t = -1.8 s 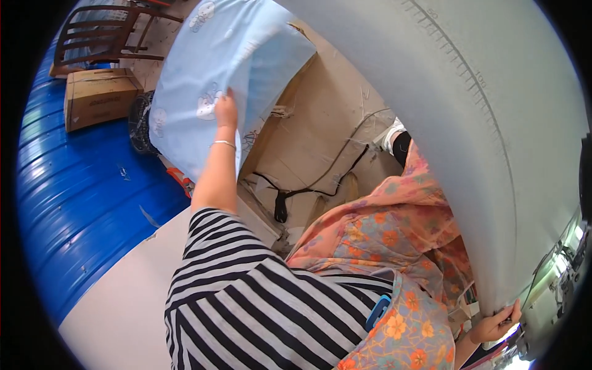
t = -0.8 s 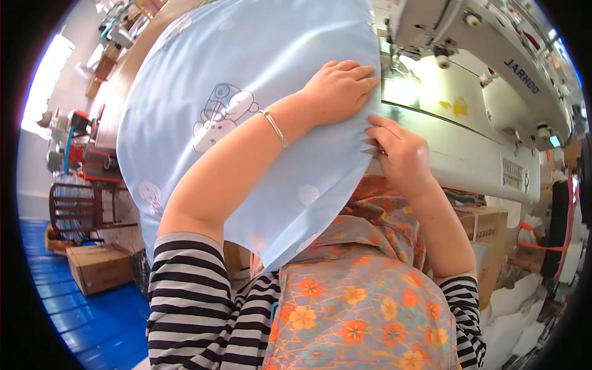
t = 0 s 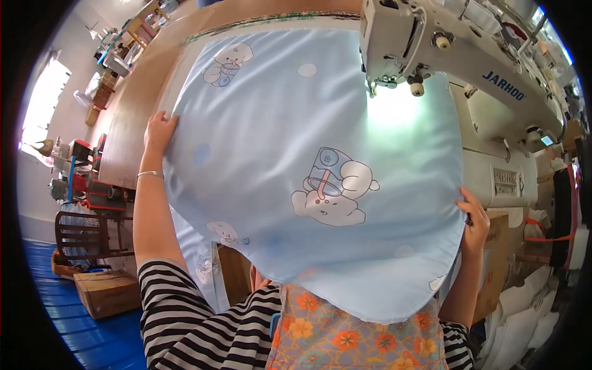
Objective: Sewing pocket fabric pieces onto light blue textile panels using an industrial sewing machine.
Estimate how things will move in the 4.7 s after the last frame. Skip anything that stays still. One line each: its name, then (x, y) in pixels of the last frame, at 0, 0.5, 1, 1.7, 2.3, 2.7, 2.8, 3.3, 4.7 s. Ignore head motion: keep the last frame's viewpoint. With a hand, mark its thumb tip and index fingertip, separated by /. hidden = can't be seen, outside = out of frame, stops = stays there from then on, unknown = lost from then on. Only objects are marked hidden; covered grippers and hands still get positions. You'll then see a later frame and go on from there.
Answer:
large light blue printed fabric panel: (310, 148) (319, 152) (319, 150) (334, 162) (337, 162) (316, 155) stops
light blue pocket piece with gray trim: hidden hidden hidden (477, 277) (463, 275) (460, 208) (383, 183) (306, 189) (307, 145)
small metal thread snips: (468, 219) (470, 209) (470, 209) hidden hidden (369, 251) (377, 220) (383, 200) (385, 93)
left hand: (175, 116)/(164, 112) (173, 120)/(167, 116) (173, 115)/(168, 109) (348, 162)/(359, 131) (359, 179)/(372, 147) (363, 178)/(361, 154) (312, 155)/(305, 133) (367, 135)/(364, 128) (366, 125)/(366, 111)
right hand: (460, 210)/(461, 206) (458, 201)/(463, 196) (461, 202)/(463, 194) (418, 285)/(415, 275) (474, 274)/(474, 276) (385, 245)/(384, 236) (384, 219)/(382, 202) (373, 189)/(368, 173) (375, 99)/(382, 99)

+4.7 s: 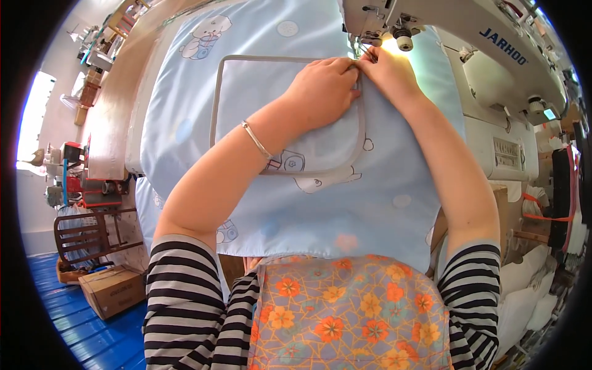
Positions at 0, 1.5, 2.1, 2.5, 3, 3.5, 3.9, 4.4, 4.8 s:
large light blue printed fabric panel: (301, 129) (301, 129) (301, 129) (301, 129) (307, 126) (308, 129) (311, 117) (316, 105) (323, 107)
light blue pocket piece with gray trim: (289, 113) (296, 97) (292, 83) (287, 85) (291, 83) (292, 85) (293, 70) (292, 52) (291, 50)
small metal thread snips: (372, 55) (374, 135) (372, 133) (369, 136) (415, 156) (455, 223) (452, 233) hidden hidden
left hand: (352, 88)/(351, 74) (240, 103)/(236, 83) (217, 136)/(217, 112) (244, 125)/(252, 111) (349, 116)/(358, 94) (346, 114)/(361, 103) (343, 96)/(356, 90) (336, 75)/(350, 69) (339, 71)/(351, 67)
right hand: (361, 62)/(368, 62) (380, 129)/(366, 115) (378, 125)/(365, 113) (378, 127)/(364, 115) (407, 147)/(402, 134) (435, 219)/(439, 210) (434, 233)/(438, 219) (434, 229)/(438, 224) (422, 224)/(437, 212)

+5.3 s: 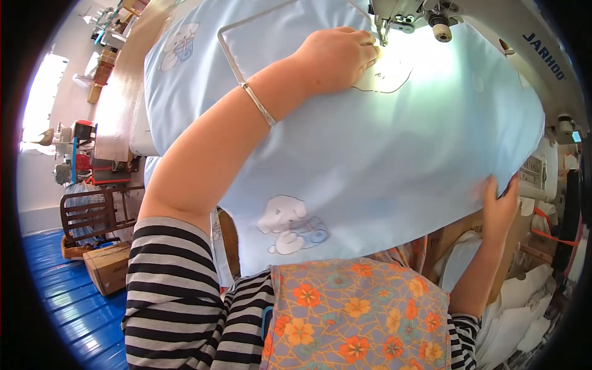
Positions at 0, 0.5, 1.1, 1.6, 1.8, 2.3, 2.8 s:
large light blue printed fabric panel: (338, 97) (333, 96) (340, 104) (339, 111) (340, 111) (340, 102) (339, 102)
light blue pocket piece with gray trim: (296, 44) (294, 51) (296, 65) (308, 70) (309, 69) (312, 57) (315, 54)
small metal thread snips: hidden hidden (484, 229) (516, 186) (491, 223) (504, 213) hidden
left hand: (366, 59)/(373, 53) (367, 61)/(372, 52) (370, 68)/(371, 55) (377, 71)/(374, 57) (379, 85)/(377, 68) (379, 77)/(378, 60) (377, 104)/(379, 76)
right hand: (491, 176)/(508, 164) (508, 139)/(520, 124) (461, 221)/(463, 208) (497, 185)/(498, 169) (482, 214)/(487, 192) (493, 205)/(503, 192) (424, 230)/(428, 230)

